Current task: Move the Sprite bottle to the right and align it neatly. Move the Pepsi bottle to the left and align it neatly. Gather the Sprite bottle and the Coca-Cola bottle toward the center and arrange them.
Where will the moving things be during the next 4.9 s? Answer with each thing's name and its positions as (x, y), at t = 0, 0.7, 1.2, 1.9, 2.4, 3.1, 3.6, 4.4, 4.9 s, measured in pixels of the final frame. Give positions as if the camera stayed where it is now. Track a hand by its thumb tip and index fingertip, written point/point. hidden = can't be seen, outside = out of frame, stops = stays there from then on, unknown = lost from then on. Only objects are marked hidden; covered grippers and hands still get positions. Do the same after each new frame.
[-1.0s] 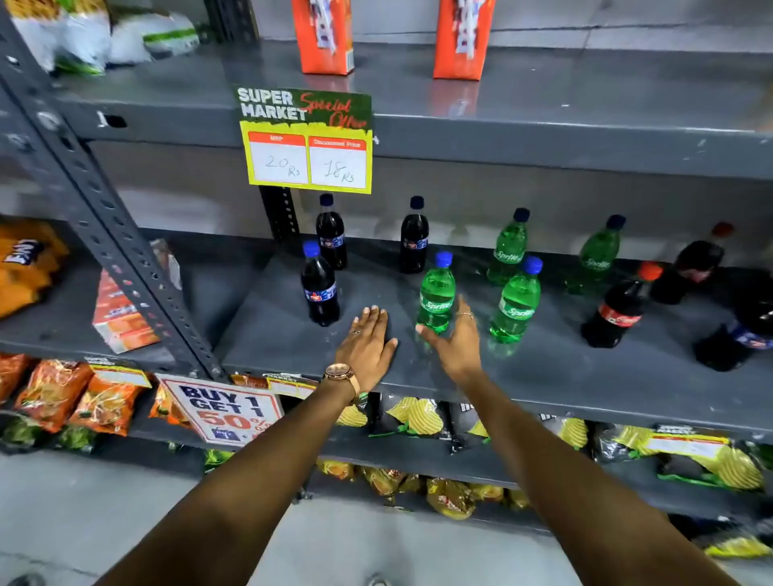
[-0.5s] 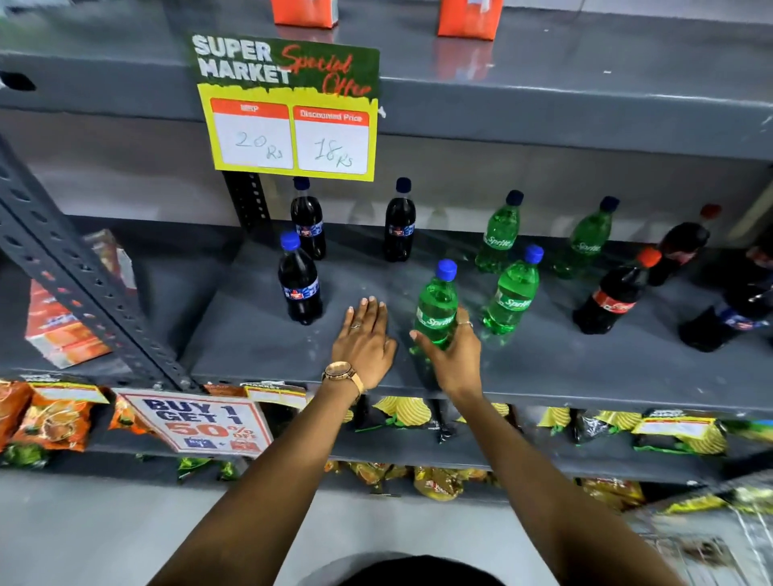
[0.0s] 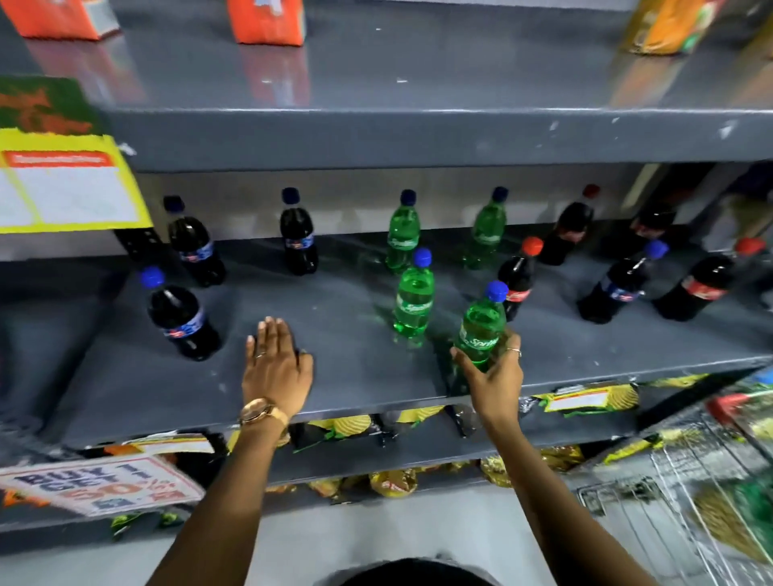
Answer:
green Sprite bottle: (481, 329) (471, 297) (471, 297) (471, 297) (471, 297) (471, 297) (471, 297) (471, 298) (523, 291)
Pepsi bottle with blue cap: (620, 285) (620, 285) (618, 284) (467, 364) (308, 320) (310, 306) stops
Coca-Cola bottle with red cap: (515, 282) (515, 282) (515, 282) (515, 282) (515, 282) (515, 282) (515, 282) (519, 283) (632, 290)
left hand: (303, 353)/(278, 320) (312, 348)/(297, 317) (322, 342)/(300, 316) (319, 349)/(300, 321) (283, 365)/(266, 330) (284, 363)/(265, 328) (281, 369)/(275, 350) (490, 330)/(455, 312) (550, 320)/(504, 306)
right hand: (454, 352)/(486, 332) (574, 309)/(582, 319) (586, 298)/(617, 292) (435, 392)/(464, 364) (277, 352)/(309, 326) (289, 344)/(320, 316) (304, 348)/(332, 319) (494, 315)/(508, 296) (599, 317)/(614, 298)

